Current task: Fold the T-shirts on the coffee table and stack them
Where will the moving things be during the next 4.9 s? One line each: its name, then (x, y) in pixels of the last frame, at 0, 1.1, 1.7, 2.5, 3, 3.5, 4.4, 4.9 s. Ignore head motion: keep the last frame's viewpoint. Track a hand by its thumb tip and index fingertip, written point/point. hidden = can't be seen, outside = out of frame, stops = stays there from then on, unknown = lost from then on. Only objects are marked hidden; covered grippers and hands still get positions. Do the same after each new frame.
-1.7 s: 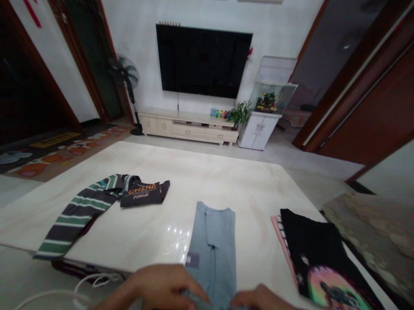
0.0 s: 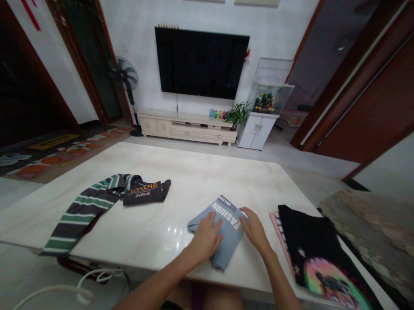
light blue FASHION T-shirt: (220, 227) (224, 227) (223, 228) (240, 267) (328, 281) (322, 267) (317, 252) (317, 252)
dark grey CHINA print T-shirt: (146, 192) (146, 192) (146, 192) (146, 192) (146, 192) (146, 192) (151, 193) (194, 242)
left hand: (221, 239)/(221, 221) (226, 225)/(225, 212) (219, 214)/(214, 200) (214, 286)/(216, 279) (287, 305)/(274, 248) (312, 308)/(302, 285) (151, 193)/(151, 188) (208, 270)/(215, 264)
right hand: (242, 219)/(239, 213) (223, 238)/(226, 223) (222, 250)/(229, 235) (251, 279)/(245, 272) (320, 271)/(308, 257) unknown

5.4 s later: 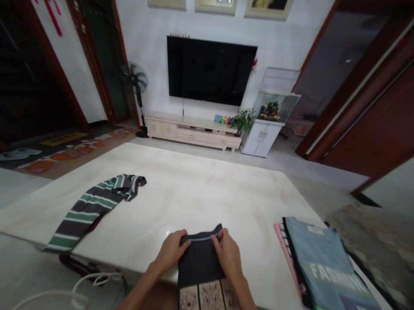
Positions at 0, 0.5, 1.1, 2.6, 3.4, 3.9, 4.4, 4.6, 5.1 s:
dark grey CHINA print T-shirt: (201, 267) (218, 262) (268, 256) (220, 189) (211, 221) (210, 230) (254, 268) (235, 228) (219, 208)
left hand: (190, 240)/(190, 242) (216, 230)/(223, 208) (229, 207)/(225, 201) (200, 179)/(199, 173) (205, 273)/(220, 261) (204, 291)/(204, 280) (173, 187)/(176, 179) (185, 153)/(189, 151) (180, 220)/(185, 218)
right hand: (213, 238)/(212, 237) (230, 249)/(223, 242) (292, 218)/(288, 212) unknown

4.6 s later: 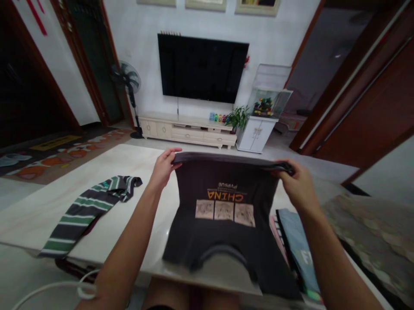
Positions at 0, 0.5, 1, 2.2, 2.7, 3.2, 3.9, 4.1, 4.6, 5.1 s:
dark grey CHINA print T-shirt: (226, 220) (214, 202) (212, 224) (213, 221) (225, 222) (226, 223) (224, 226) (225, 227) (225, 222) (217, 221)
left hand: (178, 151)/(181, 148) (177, 216)/(181, 214) (203, 202)/(201, 192) (177, 180)/(174, 181) (215, 175)/(215, 178) (220, 178)/(220, 180) (219, 192)/(216, 182) (213, 196)/(210, 186) (207, 190)/(208, 183) (204, 189)/(205, 181)
right hand: (275, 163)/(275, 160) (261, 235)/(256, 228) (233, 214)/(232, 207) (171, 251)/(167, 245) (217, 253)/(211, 245) (220, 260)/(213, 253) (243, 207)/(243, 203) (255, 196)/(258, 195) (243, 184)/(245, 185) (218, 206)/(220, 199)

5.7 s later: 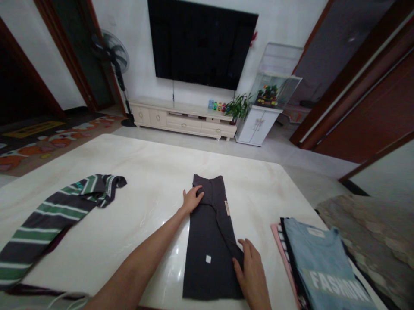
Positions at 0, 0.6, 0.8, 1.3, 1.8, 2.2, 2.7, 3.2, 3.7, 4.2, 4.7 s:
dark grey CHINA print T-shirt: (212, 235) (210, 236) (208, 235) (210, 229) (210, 230) (210, 231) (211, 243) (206, 299) (210, 251) (208, 252) (226, 239)
left hand: (203, 192)/(202, 187) (198, 192)/(199, 186) (215, 192)/(215, 184) (230, 191)/(230, 182) (228, 189)/(229, 179) outside/(208, 266) outside/(199, 298) outside (194, 218)/(196, 216) (195, 215)/(198, 212) (189, 237)/(197, 234)
right hand: (239, 257)/(238, 243) (222, 271)/(218, 269) (222, 254)/(220, 235) (214, 259)/(220, 241) (216, 259)/(219, 239) (218, 259)/(218, 239) outside/(226, 299) unknown

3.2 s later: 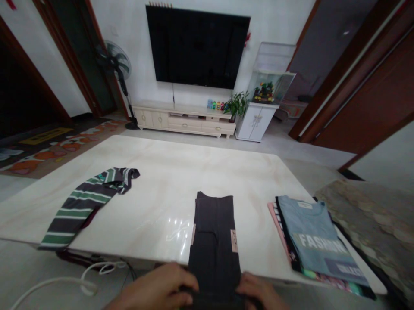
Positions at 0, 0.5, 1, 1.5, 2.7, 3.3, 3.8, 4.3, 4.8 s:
dark grey CHINA print T-shirt: (214, 245) (215, 220) (213, 223) (228, 209) (221, 229) (225, 238) (228, 251) (232, 270) (314, 260)
left hand: (193, 291)/(198, 294) (200, 199)/(202, 198) (202, 196)/(204, 194) (198, 205)/(205, 203) (215, 224)/(214, 207) (205, 260)/(210, 242) unknown

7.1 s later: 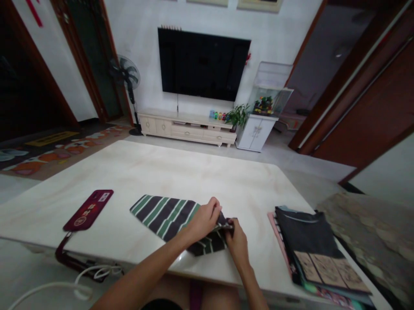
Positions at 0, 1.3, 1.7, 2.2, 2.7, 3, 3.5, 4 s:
green and grey striped T-shirt: (176, 220) (238, 205) (205, 206) (204, 206) (209, 219) (209, 219) (210, 205) (212, 203)
left hand: (221, 208)/(221, 210) (163, 127)/(166, 121) (196, 178)/(194, 166) (193, 205)/(191, 194) (197, 218)/(195, 204) (192, 200)/(191, 190) (193, 199)/(191, 188) unknown
right hand: (229, 229)/(227, 218) (321, 180)/(325, 170) (242, 171)/(249, 163) (218, 217)/(222, 205) (242, 223)/(242, 215) (246, 209)/(244, 212) (250, 189)/(252, 190) (230, 179)/(234, 174)

